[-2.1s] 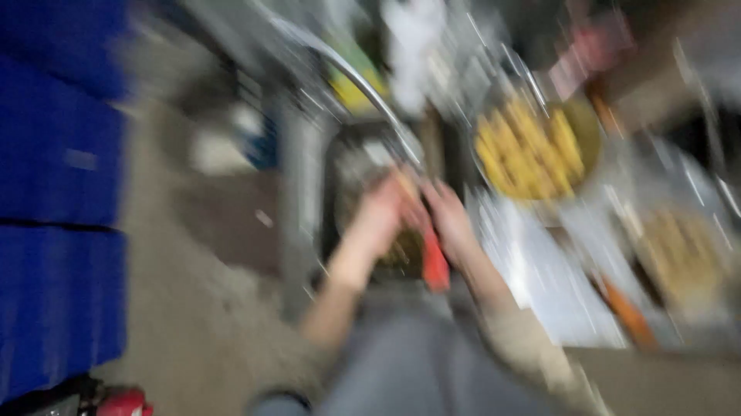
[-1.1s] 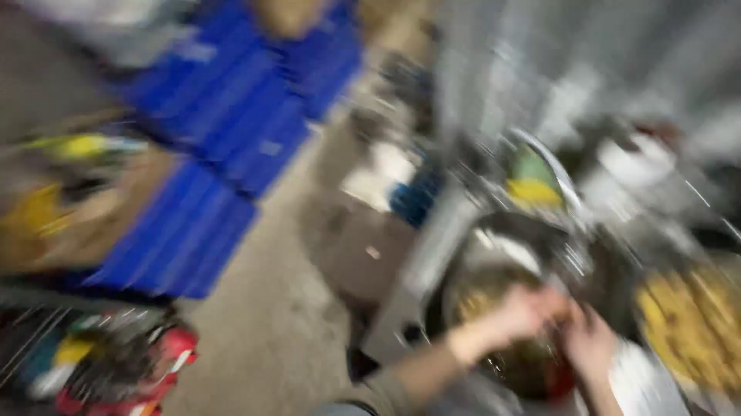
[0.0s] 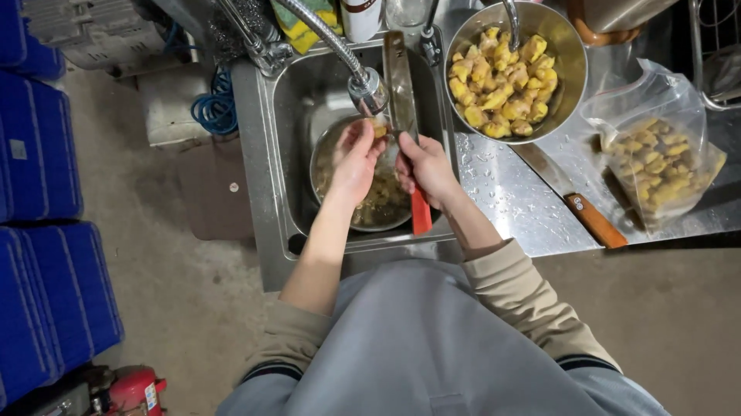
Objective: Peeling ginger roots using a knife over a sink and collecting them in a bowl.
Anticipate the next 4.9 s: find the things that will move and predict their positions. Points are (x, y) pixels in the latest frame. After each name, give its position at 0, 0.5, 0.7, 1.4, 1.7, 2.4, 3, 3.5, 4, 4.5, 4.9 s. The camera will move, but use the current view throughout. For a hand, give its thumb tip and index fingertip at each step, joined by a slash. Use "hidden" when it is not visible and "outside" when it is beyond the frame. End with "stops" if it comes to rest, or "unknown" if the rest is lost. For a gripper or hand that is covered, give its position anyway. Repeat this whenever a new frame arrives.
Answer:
red-handled knife: (408, 133) (402, 155) (389, 150) (409, 153) (422, 128) (378, 144) (410, 141) (400, 134) (407, 131) (400, 131) (406, 125)
left hand: (370, 121)/(368, 121) (377, 131)/(362, 122) (377, 135)/(363, 127) (384, 141)/(375, 125) (381, 135)/(378, 117) (373, 134)/(370, 132) (375, 134)/(380, 130) (380, 127)/(380, 125) (373, 128)/(375, 123) (377, 130)/(379, 123) (386, 134)/(387, 125)
right hand: (404, 134)/(397, 153) (410, 152)/(401, 135) (395, 162)/(391, 136) (400, 123)/(393, 139) (415, 113)/(414, 103) (382, 161)/(382, 124) (410, 142)/(399, 140) (397, 134)/(395, 156) (406, 128)/(398, 145) (395, 132)/(394, 151) (402, 125)/(400, 150)

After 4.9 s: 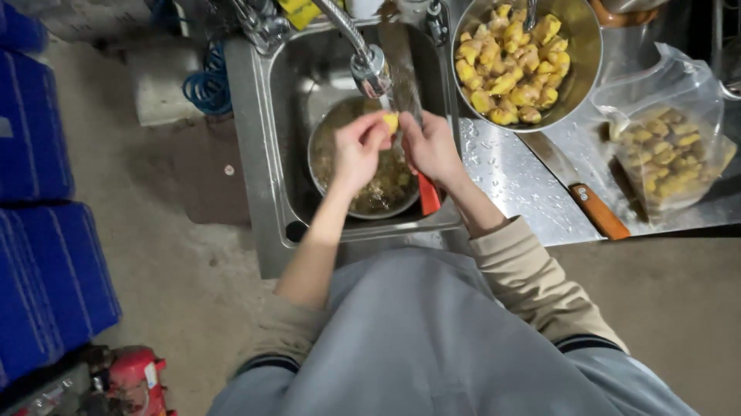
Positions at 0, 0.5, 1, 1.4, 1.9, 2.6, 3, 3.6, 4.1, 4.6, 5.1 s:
red-handled knife: (409, 112) (406, 121) (413, 114) (404, 115) (415, 156) (409, 160) (402, 162) (417, 151) (409, 115) (406, 103) (408, 109)
small ginger piece: (390, 120) (383, 122) (381, 116) (390, 124) (383, 106) hidden hidden hidden hidden hidden hidden
small ginger piece: hidden hidden hidden hidden hidden hidden hidden hidden (393, 126) (385, 107) (382, 105)
left hand: (387, 121)/(388, 111) (389, 128)/(381, 110) (370, 105)/(381, 112) (381, 113)/(388, 122) (379, 98)/(384, 101) (374, 168)/(362, 140) (377, 173)/(368, 157) (354, 122)/(365, 107) (369, 131)/(379, 116) (383, 107)/(394, 110) (382, 109)/(378, 99)
right hand: (404, 112)/(402, 138) (399, 121)/(399, 142) (413, 112)/(404, 132) (401, 123)/(401, 139) (397, 153)/(395, 161) (403, 161)/(406, 160) (399, 161)/(402, 161) (409, 147)/(409, 143) (383, 131)/(402, 109) (409, 94)/(400, 88) (405, 110)/(396, 121)

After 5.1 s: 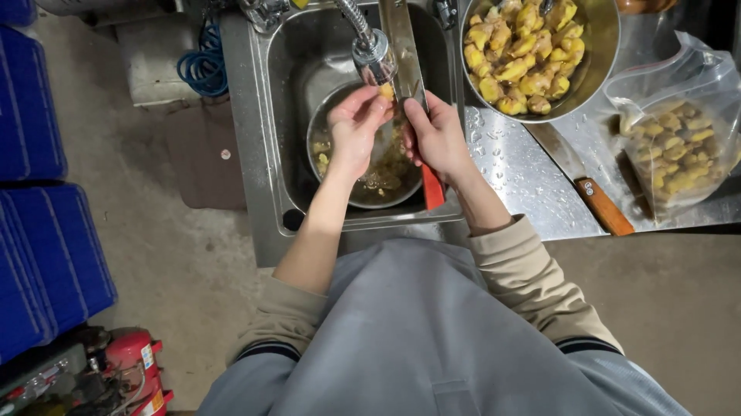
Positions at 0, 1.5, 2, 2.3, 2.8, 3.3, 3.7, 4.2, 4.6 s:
red-handled knife: (413, 98) (407, 102) (409, 104) (410, 97) (461, 90) (455, 114) (405, 100) (467, 124) (429, 127)
left hand: (386, 98)/(382, 87) (388, 103)/(375, 86) (393, 107)/(388, 97) (376, 95)/(371, 83) (373, 89)/(380, 92) (376, 79)/(384, 110) (378, 138)/(364, 79) (368, 176)/(372, 156) (374, 106)/(385, 118)
right hand: (410, 99)/(400, 111) (401, 104)/(395, 119) (405, 104)/(394, 115) (404, 94)/(397, 113) (452, 97)/(448, 116) (447, 125)/(454, 136) (382, 115)/(398, 114) (447, 122)/(461, 106) (412, 136)/(415, 148)

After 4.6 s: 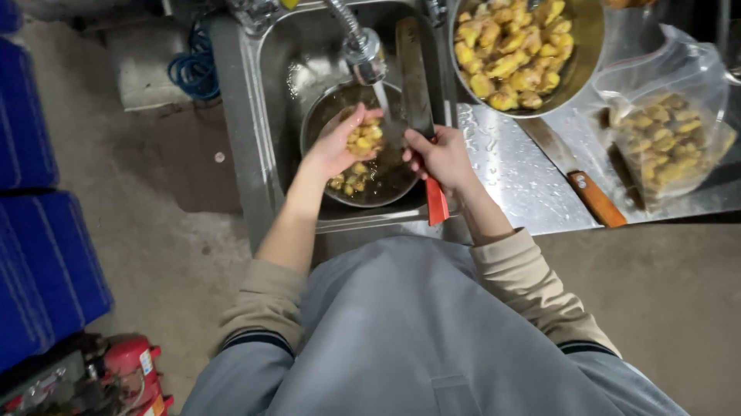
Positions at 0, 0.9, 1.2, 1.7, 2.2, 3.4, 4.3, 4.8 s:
red-handled knife: (421, 121) (439, 140) (436, 135) (444, 120) (386, 138) (389, 121) (391, 108) (395, 101)
knobby ginger piece: hidden hidden hidden (394, 130) (380, 116) (369, 135) (368, 115) (368, 105)
left hand: (366, 102)/(377, 113) (478, 34)/outside (478, 33)/(483, 5) (386, 133)/(394, 103) (381, 128)/(379, 107) (365, 136)/(372, 126) (368, 96)/(379, 107) (355, 100)/(367, 112)
right hand: (405, 131)/(408, 143) (433, 149)/(431, 154) (433, 137)/(425, 147) (460, 143)/(432, 132) (405, 160)/(390, 121) (408, 138)/(378, 166) (385, 109)/(382, 86) (394, 99)/(391, 122)

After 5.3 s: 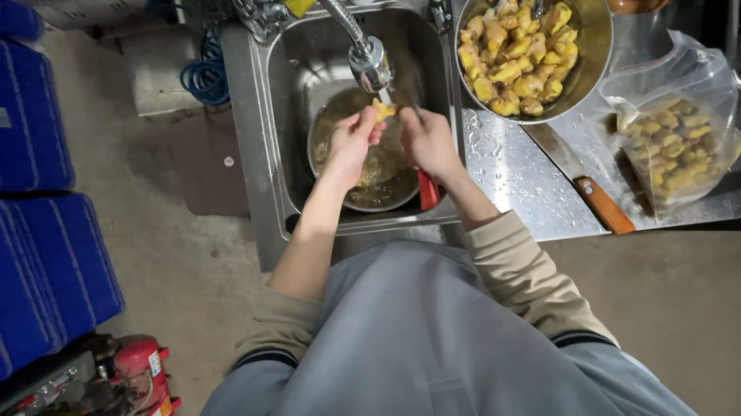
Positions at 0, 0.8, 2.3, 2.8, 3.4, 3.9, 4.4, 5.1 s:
red-handled knife: (411, 113) (410, 103) (408, 106) (400, 107) (405, 120) (394, 141) (384, 124) (417, 104)
left hand: (374, 107)/(381, 113) (376, 121)/(375, 105) (379, 111)/(370, 94) (381, 116)/(369, 100) (389, 120)/(373, 96) (375, 110)/(364, 101) (369, 115)/(369, 116) (390, 129)/(375, 100)
right hand: (407, 108)/(399, 131) (407, 106)/(399, 129) (406, 107)/(403, 136) (395, 112)/(395, 137) (405, 123)/(400, 141) (409, 126)/(405, 108) (388, 139)/(387, 94) (413, 87)/(417, 91)

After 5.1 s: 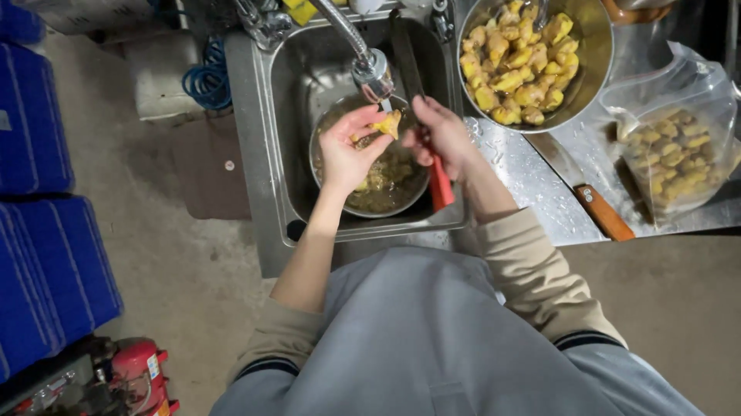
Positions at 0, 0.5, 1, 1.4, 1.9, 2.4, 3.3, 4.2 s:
red-handled knife: (419, 112) (416, 102) (408, 124) (402, 120) (419, 116) (409, 114) stops
knobby ginger piece: (389, 124) (375, 117) (381, 121) (378, 124) (385, 118) (385, 114) (390, 119) (377, 117)
left hand: (393, 138)/(378, 110) (379, 125)/(371, 106) (382, 123)/(376, 118) (380, 131)/(377, 115) (383, 127)/(380, 112) (385, 120)/(382, 109) (388, 126)/(388, 115) (381, 125)/(372, 108)
right hand: (415, 96)/(419, 99) (401, 103)/(418, 78) (401, 124)/(403, 141) (397, 124)/(396, 147) (414, 116)/(410, 135) (401, 117)/(400, 143) (400, 114)/(398, 133) (399, 121)/(398, 132)

